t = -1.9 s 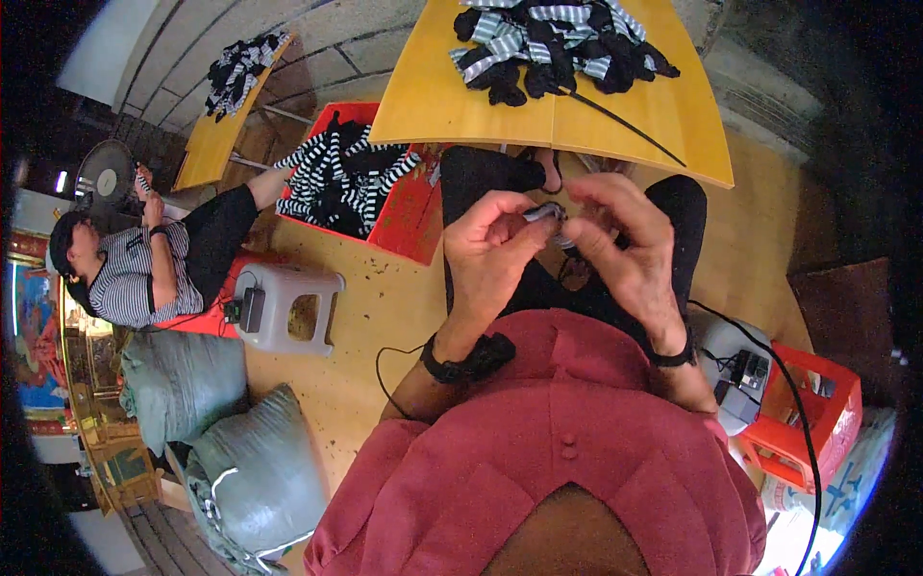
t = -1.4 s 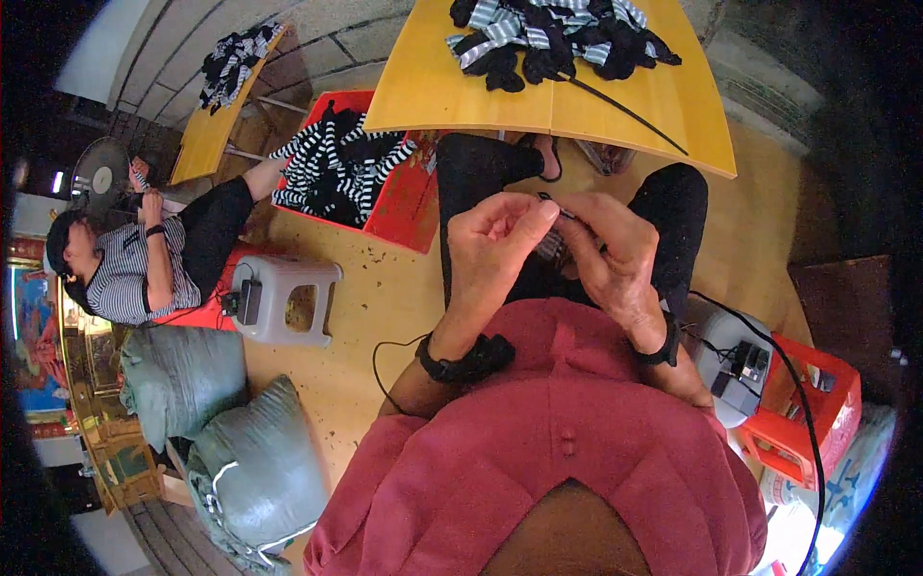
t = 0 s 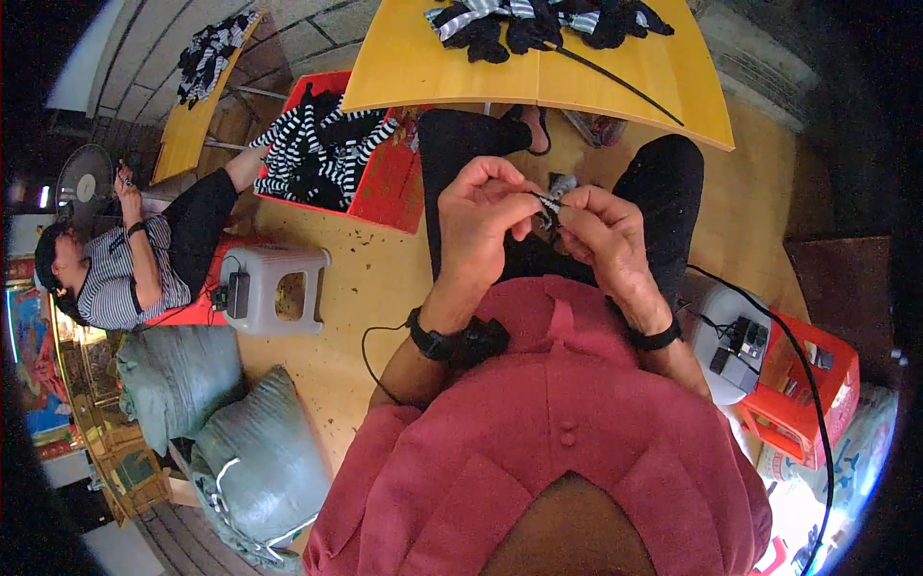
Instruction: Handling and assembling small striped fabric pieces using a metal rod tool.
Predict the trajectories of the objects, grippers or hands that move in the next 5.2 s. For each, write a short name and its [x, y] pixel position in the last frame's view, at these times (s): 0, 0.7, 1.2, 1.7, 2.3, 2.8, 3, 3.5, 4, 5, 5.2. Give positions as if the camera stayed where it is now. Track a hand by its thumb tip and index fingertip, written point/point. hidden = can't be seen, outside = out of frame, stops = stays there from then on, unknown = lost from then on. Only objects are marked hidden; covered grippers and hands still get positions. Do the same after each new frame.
black-and-white striped fabric piece: [551, 206] [559, 198] [555, 197] [552, 198] [547, 171] [560, 190] [547, 189] [548, 190] [559, 189] [562, 204] [563, 195]
left hand: [535, 198]/[520, 181] [547, 201]/[539, 190] [541, 200]/[535, 195] [554, 219]/[539, 190] [531, 191]/[521, 190] [535, 203]/[523, 199] [532, 198]/[523, 191] [537, 197]/[535, 185] [539, 188]/[528, 157] [556, 207]/[546, 184] [543, 205]/[538, 177]
right hand: [566, 214]/[561, 220] [572, 203]/[567, 205] [560, 214]/[567, 216] [575, 204]/[569, 193] [537, 215]/[556, 200] [554, 221]/[565, 216] [557, 213]/[561, 199] [568, 196]/[557, 195] [573, 196]/[576, 203] [578, 204]/[572, 208] [581, 208]/[571, 206]

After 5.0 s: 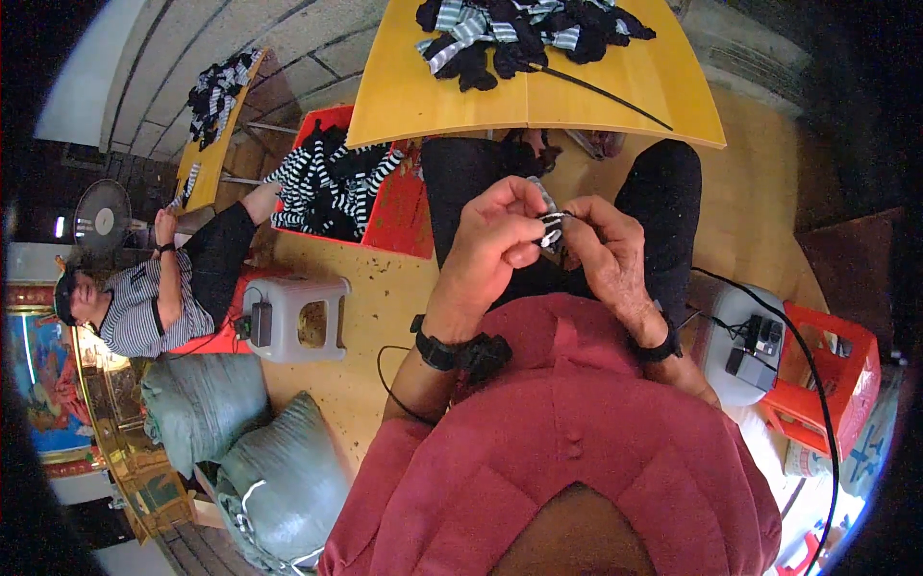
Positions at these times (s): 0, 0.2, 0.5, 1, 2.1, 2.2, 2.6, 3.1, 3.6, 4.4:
black-and-white striped fabric piece: [551, 223] [551, 215] [547, 221] [537, 243] [541, 222] [550, 218] [540, 218] [550, 223] [547, 230] [542, 225]
left hand: [543, 228]/[533, 206] [533, 226]/[526, 200] [528, 224]/[523, 182] [511, 266]/[516, 233] [534, 241]/[520, 204] [544, 242]/[525, 202] [526, 219]/[498, 194] [536, 237]/[529, 203] [542, 228]/[537, 205] [524, 224]/[494, 193]
right hand: [568, 222]/[563, 226] [569, 226]/[560, 224] [549, 249]/[546, 252] [554, 242]/[554, 243] [565, 223]/[562, 216] [572, 222]/[569, 214] [554, 236]/[553, 231] [570, 227]/[572, 217] [559, 233]/[555, 219] [559, 230]/[552, 224]

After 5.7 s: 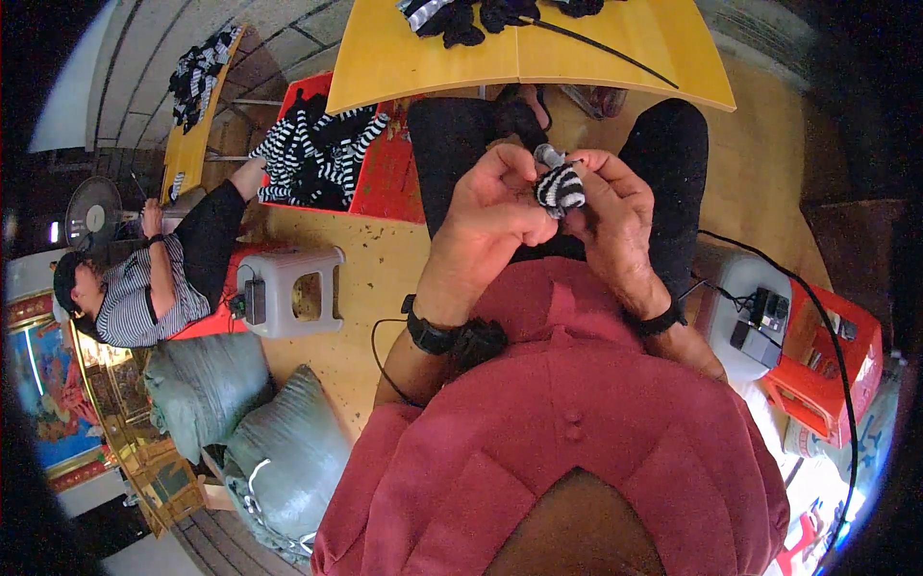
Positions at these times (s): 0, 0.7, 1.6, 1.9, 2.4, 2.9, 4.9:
black-and-white striped fabric piece: [557, 184] [558, 196] [539, 195] [540, 196] [548, 205] stops
left hand: [542, 217]/[528, 174] [544, 203]/[525, 170] [515, 192]/[517, 192] [525, 197]/[526, 189] [533, 210]/[534, 188] [522, 197]/[528, 190] [512, 179]/[516, 168]
right hand: [582, 166]/[570, 163] [576, 178]/[565, 175] [552, 208]/[553, 196] [555, 210]/[554, 194] [566, 203]/[560, 196] [572, 194]/[568, 186] [568, 197]/[566, 195]

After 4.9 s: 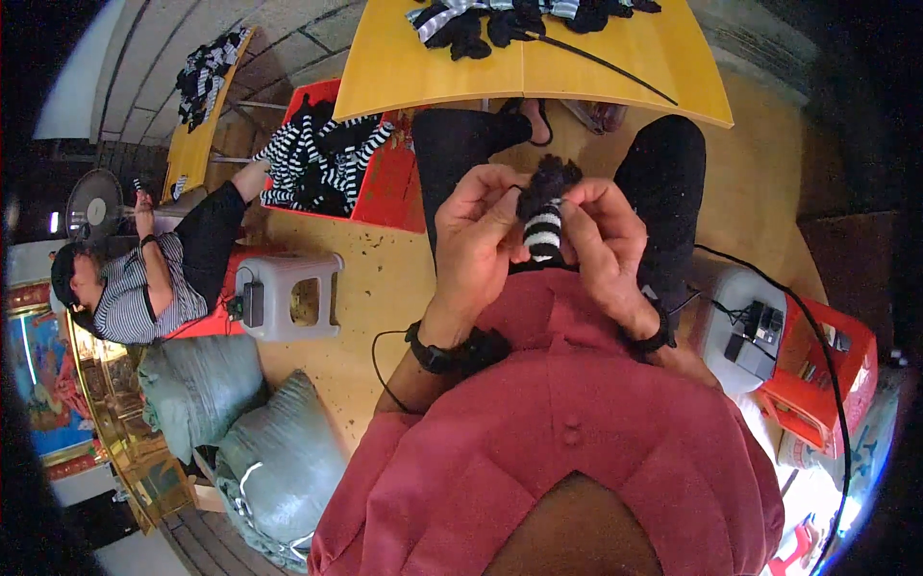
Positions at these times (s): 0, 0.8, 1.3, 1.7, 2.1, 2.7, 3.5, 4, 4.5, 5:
black-and-white striped fabric piece: [544, 219] [536, 201] [538, 246] [548, 204] [539, 249] [531, 250] [543, 243] [537, 236] [535, 236] [537, 256]
left hand: [513, 190]/[518, 179] [511, 186]/[513, 173] [521, 201]/[532, 194] [505, 189]/[511, 182] [524, 205]/[534, 204] [525, 205]/[525, 205] [532, 214]/[529, 203] [521, 211]/[516, 203] [522, 220]/[519, 198] [516, 215]/[516, 197]
right hand: [568, 209]/[565, 207] [564, 206]/[560, 203] [564, 216]/[561, 211] [563, 209]/[553, 188] [560, 216]/[576, 177] [559, 233]/[558, 215] [575, 215]/[574, 207] [560, 225]/[558, 211] [568, 222]/[572, 208] [560, 216]/[572, 191]

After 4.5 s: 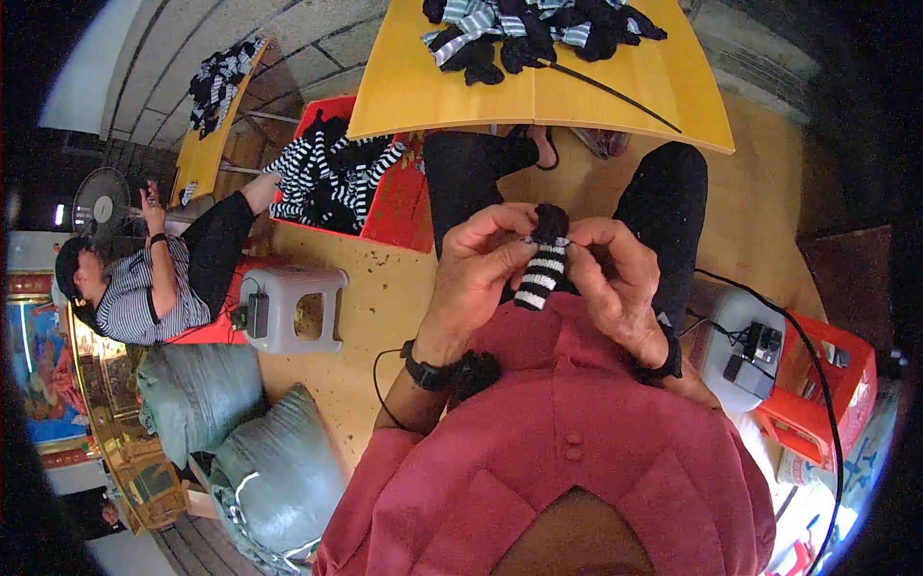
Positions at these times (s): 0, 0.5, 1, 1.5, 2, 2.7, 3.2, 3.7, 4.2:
black-and-white striped fabric piece: [544, 262] [546, 281] [528, 286] [535, 291] [555, 313] [556, 205] [502, 191] [423, 184] [409, 195]
thin dark metal rod: [620, 94] [620, 94] [620, 94] [620, 94] [620, 94] [620, 94] [620, 94] [605, 89] [498, 223]
left hand: [532, 246]/[530, 225] [527, 242]/[527, 225] [526, 243]/[526, 231] [540, 251]/[534, 245] [551, 283]/[560, 272] [519, 225]/[530, 227] [500, 180]/[512, 166] [398, 158]/[416, 160] [363, 157]/[382, 162]
right hand: [576, 249]/[580, 236] [569, 244]/[580, 220] [565, 269]/[568, 257] [566, 266]/[570, 255] [565, 261]/[568, 250] [563, 215]/[554, 207] [541, 180]/[535, 158] [637, 114]/[640, 110] [570, 261]/[555, 242]

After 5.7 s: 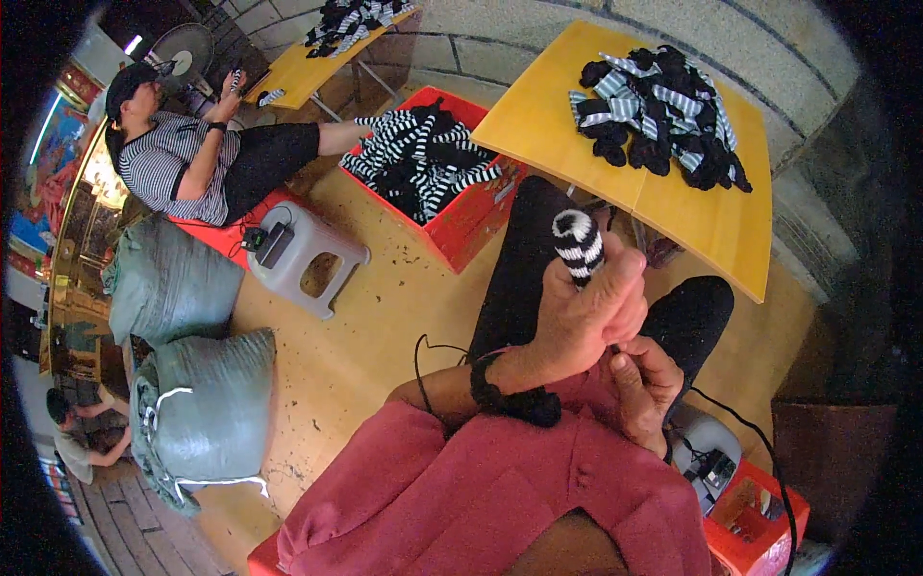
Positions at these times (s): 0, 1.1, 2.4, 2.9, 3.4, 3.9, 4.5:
black-and-white striped fabric piece: [580, 248] [626, 269] [612, 256] [623, 242] [612, 271] [600, 254] [624, 259]
left hand: [623, 258]/[626, 280] [661, 273]/[654, 294] [652, 268]/[662, 276] [644, 258]/[657, 265] [601, 229]/[627, 187] [547, 179]/[603, 165] [623, 264]/[626, 233]
right hand: [613, 359]/[612, 350] [636, 352]/[631, 346] [626, 346]/[611, 334] [626, 338]/[646, 309] [630, 357]/[622, 324] [625, 357]/[633, 313] [633, 340]/[627, 296]

